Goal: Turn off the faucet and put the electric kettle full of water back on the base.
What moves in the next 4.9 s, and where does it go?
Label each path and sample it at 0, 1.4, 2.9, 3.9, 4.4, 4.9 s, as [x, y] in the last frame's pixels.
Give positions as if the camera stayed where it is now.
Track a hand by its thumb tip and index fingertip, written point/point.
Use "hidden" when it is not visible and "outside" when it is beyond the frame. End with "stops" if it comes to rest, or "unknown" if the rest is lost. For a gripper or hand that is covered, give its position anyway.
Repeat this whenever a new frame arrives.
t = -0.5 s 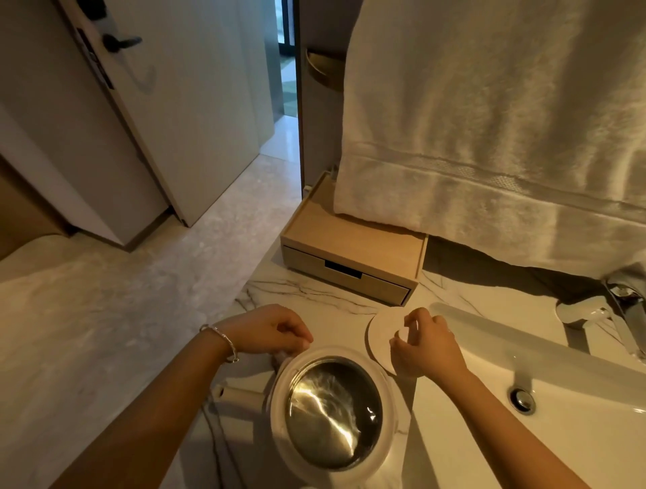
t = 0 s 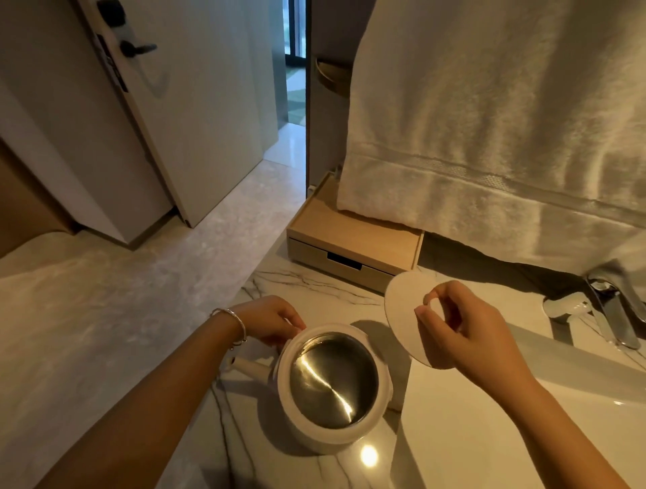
white electric kettle: [331, 391] [331, 391] [329, 399] outside hidden outside
round white kettle lid with knob: [424, 319] [325, 391] [332, 387] outside hidden outside
left hand: [304, 334]/[306, 335] [313, 354]/[304, 350] [322, 305]/[301, 341] outside unknown
right hand: [414, 310]/[423, 307] [307, 385]/[316, 360] [386, 331]/[382, 365] outside unknown

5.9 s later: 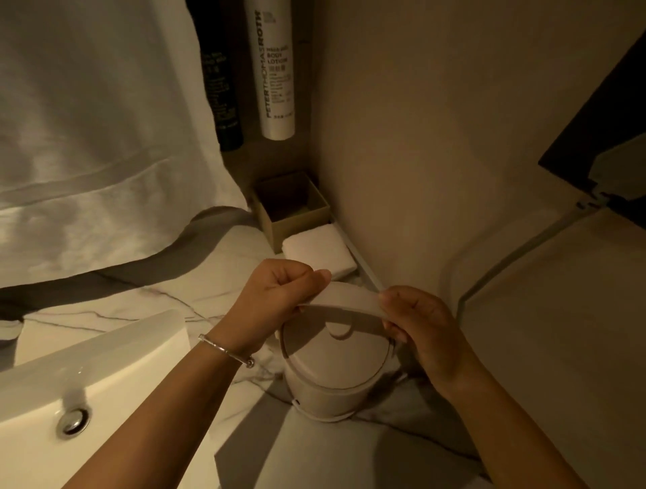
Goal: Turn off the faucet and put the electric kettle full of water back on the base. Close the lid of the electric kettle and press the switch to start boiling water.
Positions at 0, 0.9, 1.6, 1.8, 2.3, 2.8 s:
left hand: [333, 271]/[306, 305] [312, 270]/[323, 266] [328, 279]/[320, 295] [325, 305]/[322, 299] [319, 296]/[316, 306] [299, 292]/[305, 295]
right hand: [376, 294]/[394, 329] [376, 295]/[366, 283] [385, 350]/[373, 361] [389, 382]/[382, 384] [381, 377]/[379, 377] [415, 363]/[406, 366]

